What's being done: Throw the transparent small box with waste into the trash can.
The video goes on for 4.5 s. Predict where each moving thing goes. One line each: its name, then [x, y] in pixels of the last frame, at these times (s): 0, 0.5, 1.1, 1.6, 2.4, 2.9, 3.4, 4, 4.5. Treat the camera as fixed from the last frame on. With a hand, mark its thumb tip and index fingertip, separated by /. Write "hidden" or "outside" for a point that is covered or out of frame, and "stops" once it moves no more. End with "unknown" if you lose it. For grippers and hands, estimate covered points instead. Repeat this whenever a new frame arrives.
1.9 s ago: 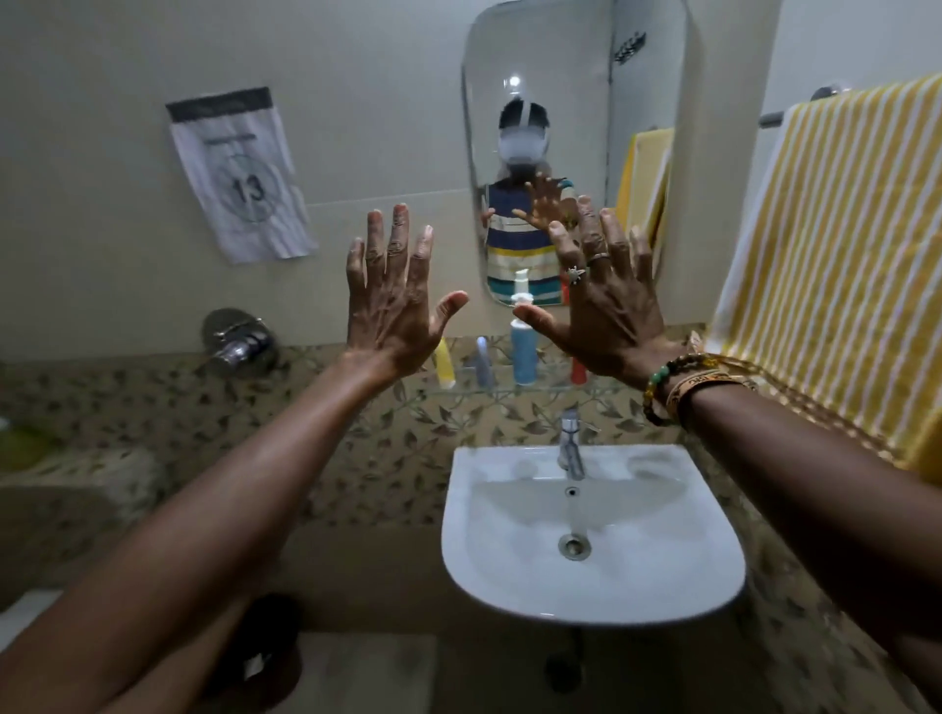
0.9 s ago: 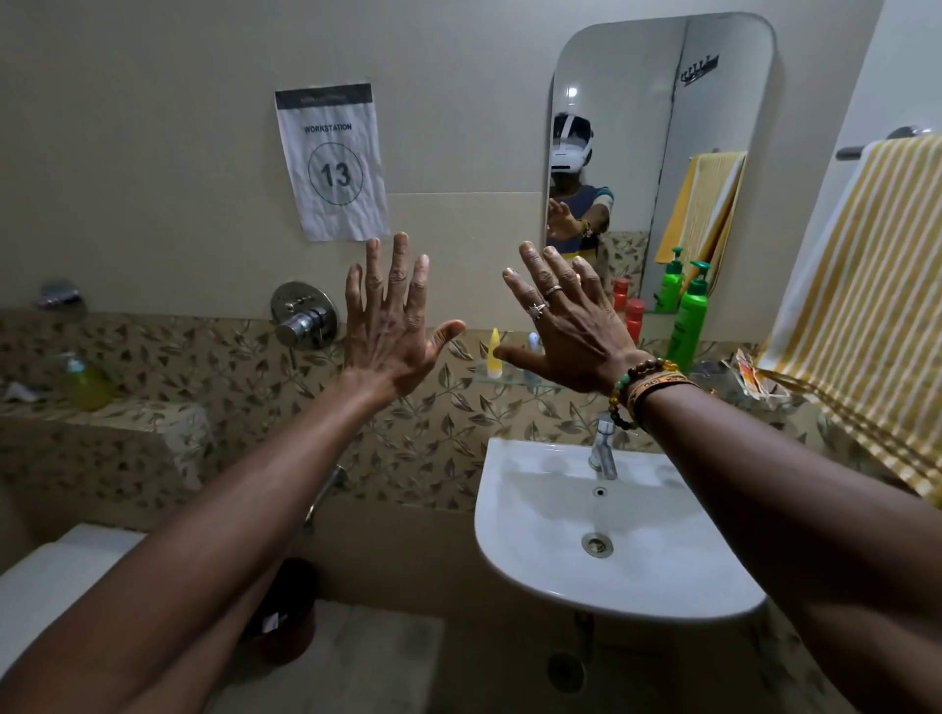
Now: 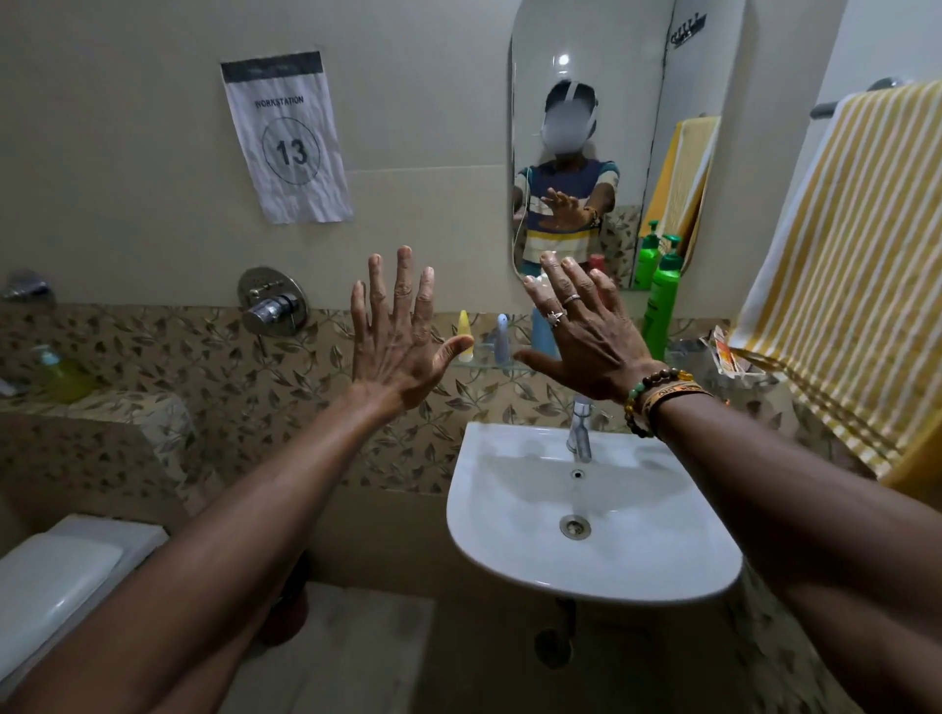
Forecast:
left hand: [470, 334]/[422, 268] [470, 324]/[431, 263] [481, 320]/[449, 265] [499, 302]/[466, 250] [478, 284]/[452, 240] [476, 273]/[446, 232] [504, 262]/[474, 220] [524, 271]/[494, 229] [627, 297]/[609, 249]
right hand: [520, 350]/[537, 278] [529, 344]/[552, 278] [538, 338]/[559, 276] [552, 312]/[569, 255] [535, 297]/[552, 246] [536, 290]/[552, 240] [560, 277]/[576, 228] [583, 282]/[604, 236] [678, 309]/[717, 265]

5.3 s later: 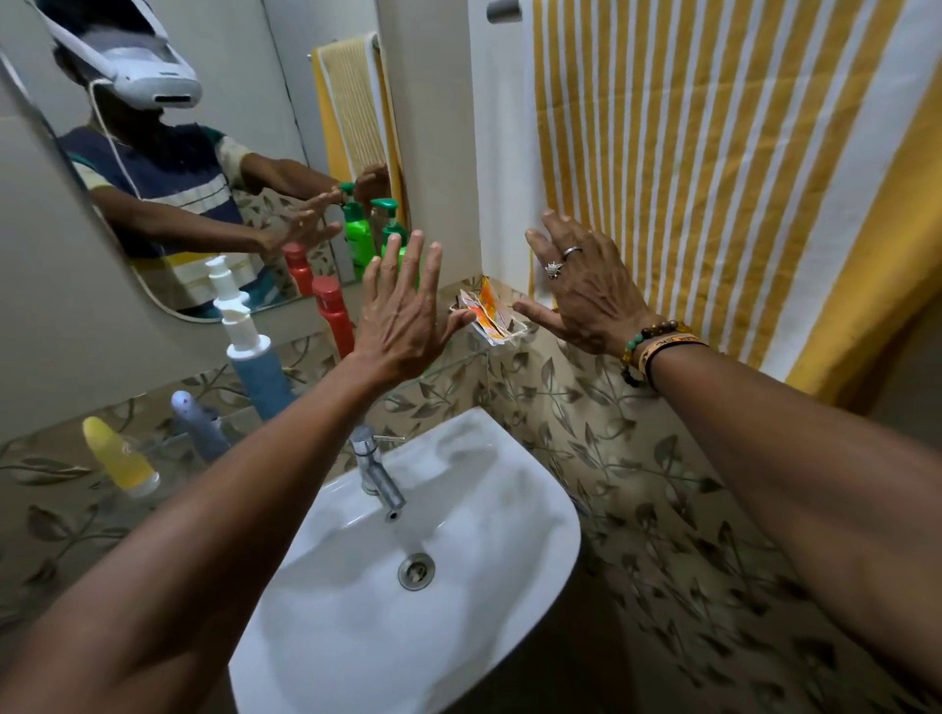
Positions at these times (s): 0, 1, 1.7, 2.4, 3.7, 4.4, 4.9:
left hand: [471, 308]/[430, 246] [481, 310]/[477, 275] [483, 315]/[468, 293] [490, 333]/[479, 313] [478, 331]/[472, 328] [475, 333]/[463, 323] [477, 338]/[462, 324]
right hand: [518, 298]/[540, 234] [500, 290]/[506, 300] [506, 291]/[522, 280] [518, 321]/[505, 305] [502, 319]/[507, 324] [496, 331]/[498, 314] [503, 331]/[495, 325]

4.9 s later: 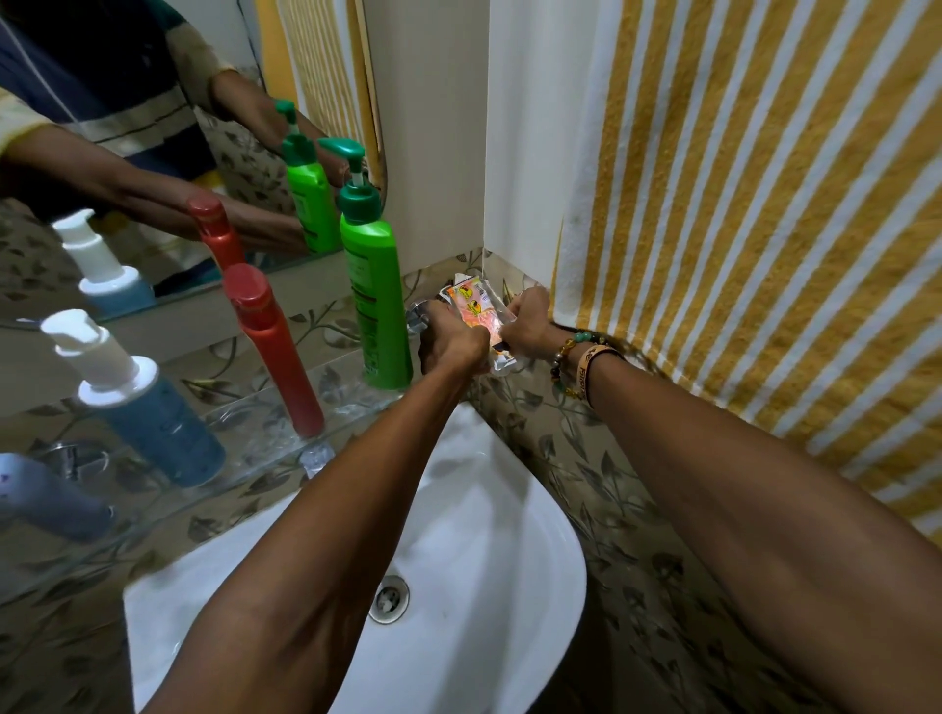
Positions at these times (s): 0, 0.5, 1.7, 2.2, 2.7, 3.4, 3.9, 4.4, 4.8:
small transparent box with wrappers: [481, 319] [489, 358] [461, 415] [420, 407] [379, 453] [198, 622] [69, 677] [157, 602] [76, 676]
left hand: [474, 338]/[455, 318] [483, 374]/[472, 358] [464, 439]/[429, 403] [409, 411]/[384, 394] [359, 466]/[343, 446] [164, 659]/[129, 604] outside [127, 637]/[73, 599] outside
right hand: [509, 331]/[499, 323] [518, 360]/[517, 368] [496, 397]/[501, 429] [446, 387]/[462, 413] [408, 422]/[422, 449] [239, 612]/[257, 581] [142, 665]/[162, 603] [211, 590]/[233, 585] [119, 657]/[152, 656]

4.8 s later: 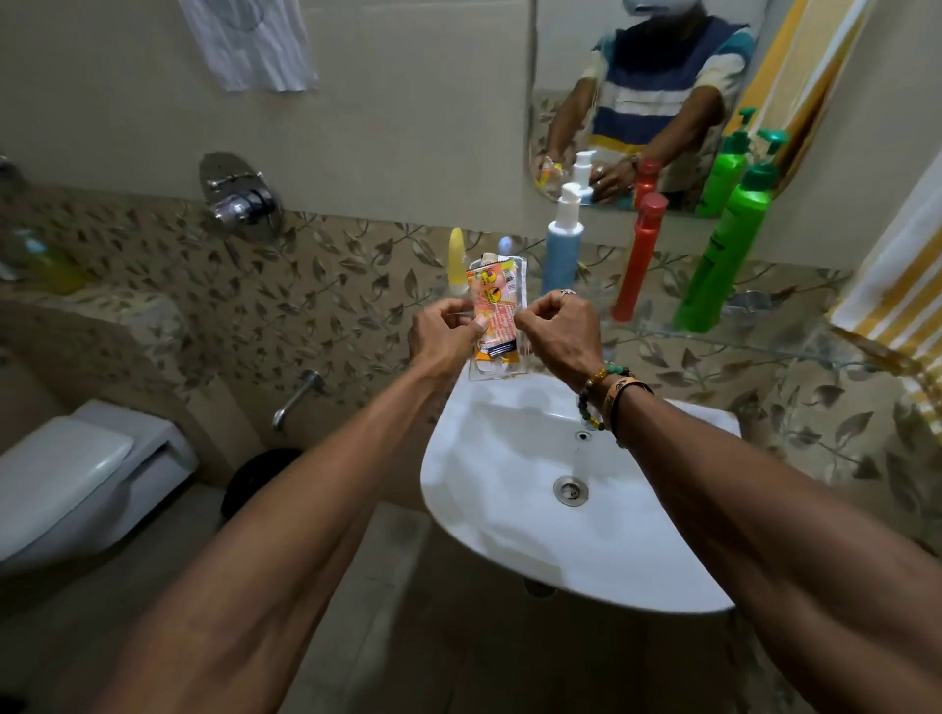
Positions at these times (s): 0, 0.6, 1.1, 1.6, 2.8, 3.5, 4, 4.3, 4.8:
small transparent box with wrappers: [499, 315] [311, 376] [111, 466] outside outside outside outside outside outside
left hand: [481, 325]/[472, 309] [297, 393]/[285, 374] [98, 491]/[80, 471] outside outside outside outside outside outside
right hand: [516, 316]/[524, 324] [332, 369]/[342, 380] [134, 452]/[146, 458] outside outside outside outside outside outside

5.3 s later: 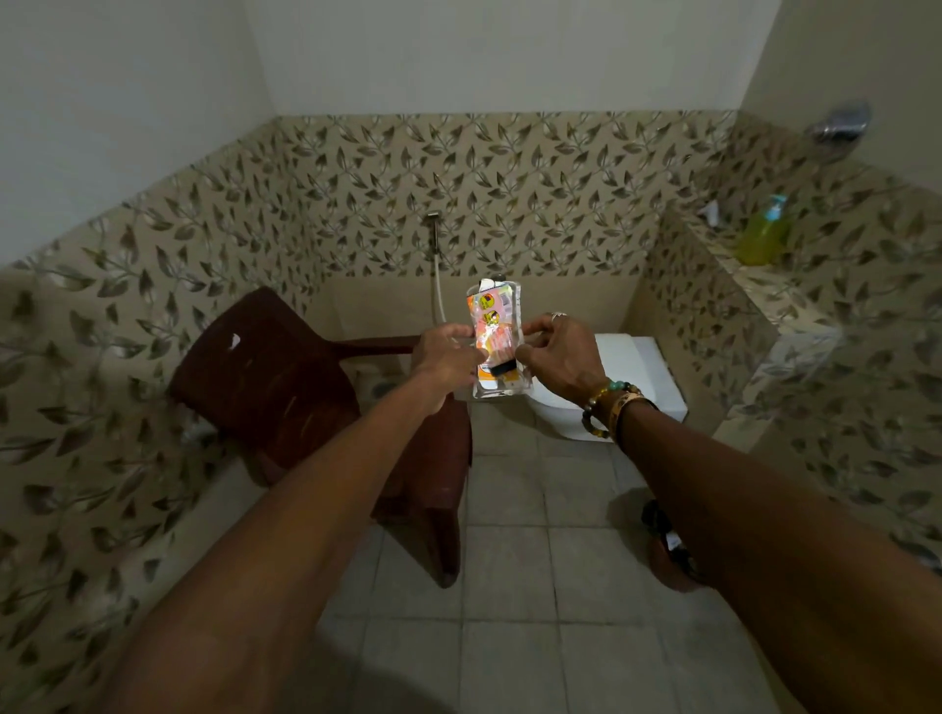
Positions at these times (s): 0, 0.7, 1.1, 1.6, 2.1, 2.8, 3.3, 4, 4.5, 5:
small transparent box with wrappers: [497, 339] [517, 312] [495, 273] [488, 255] [497, 237] [680, 221] [756, 238] [781, 288] [826, 312] [902, 364]
left hand: [488, 357]/[474, 338] [509, 328]/[497, 314] [487, 290]/[479, 276] [480, 269]/[474, 258] [490, 250]/[485, 237] [667, 240]/[663, 224] [735, 257]/[740, 241] [754, 303]/[768, 287] [798, 325]/[814, 308] [860, 372]/[881, 354]
right hand: [519, 349]/[523, 336] [537, 320]/[539, 313] [509, 279]/[514, 271] [499, 261]/[507, 253] [511, 240]/[519, 232] [694, 231]/[698, 223] [762, 251]/[771, 246] [785, 303]/[801, 301] [833, 328]/[851, 323] [903, 379]/[932, 386]

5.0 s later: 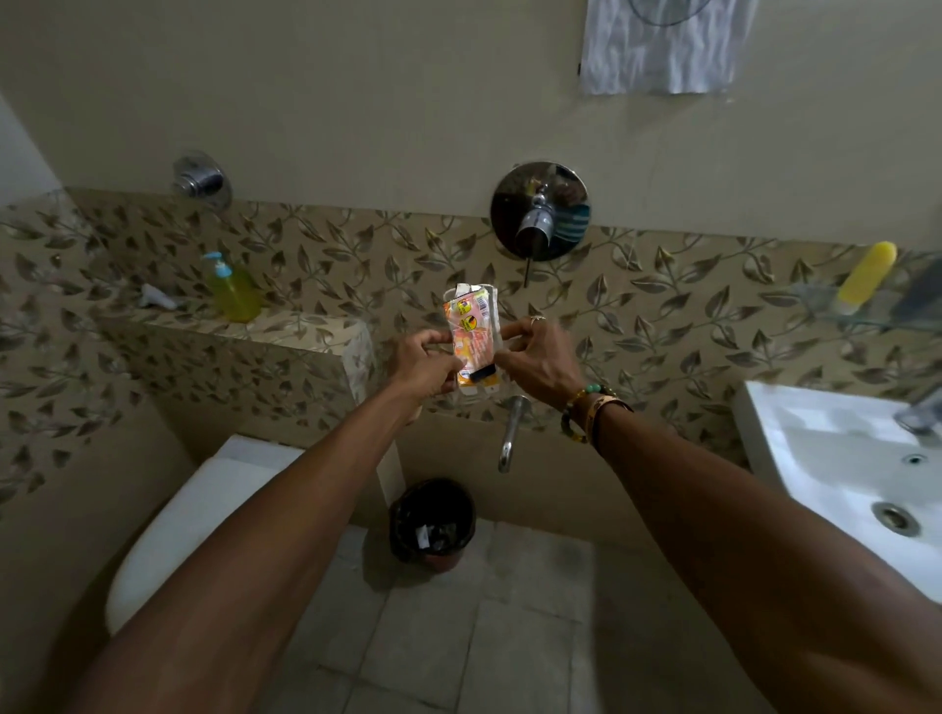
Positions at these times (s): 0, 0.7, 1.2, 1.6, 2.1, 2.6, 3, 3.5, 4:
small transparent box with wrappers: [474, 340] [511, 335] [482, 336] [450, 346] [433, 335] [436, 327] [428, 323] [413, 306] [420, 295]
left hand: [461, 364]/[454, 341] [498, 357]/[492, 335] [468, 358]/[465, 336] [437, 368]/[435, 347] [421, 355]/[419, 339] [428, 343]/[421, 329] [419, 337]/[415, 325] [404, 320]/[403, 310] [411, 307]/[408, 299]
right hand: [490, 351]/[498, 341] [529, 348]/[537, 337] [496, 347]/[504, 337] [460, 355]/[473, 347] [447, 344]/[449, 336] [453, 334]/[457, 326] [443, 328]/[446, 322] [425, 314]/[427, 310] [432, 302]/[436, 297]

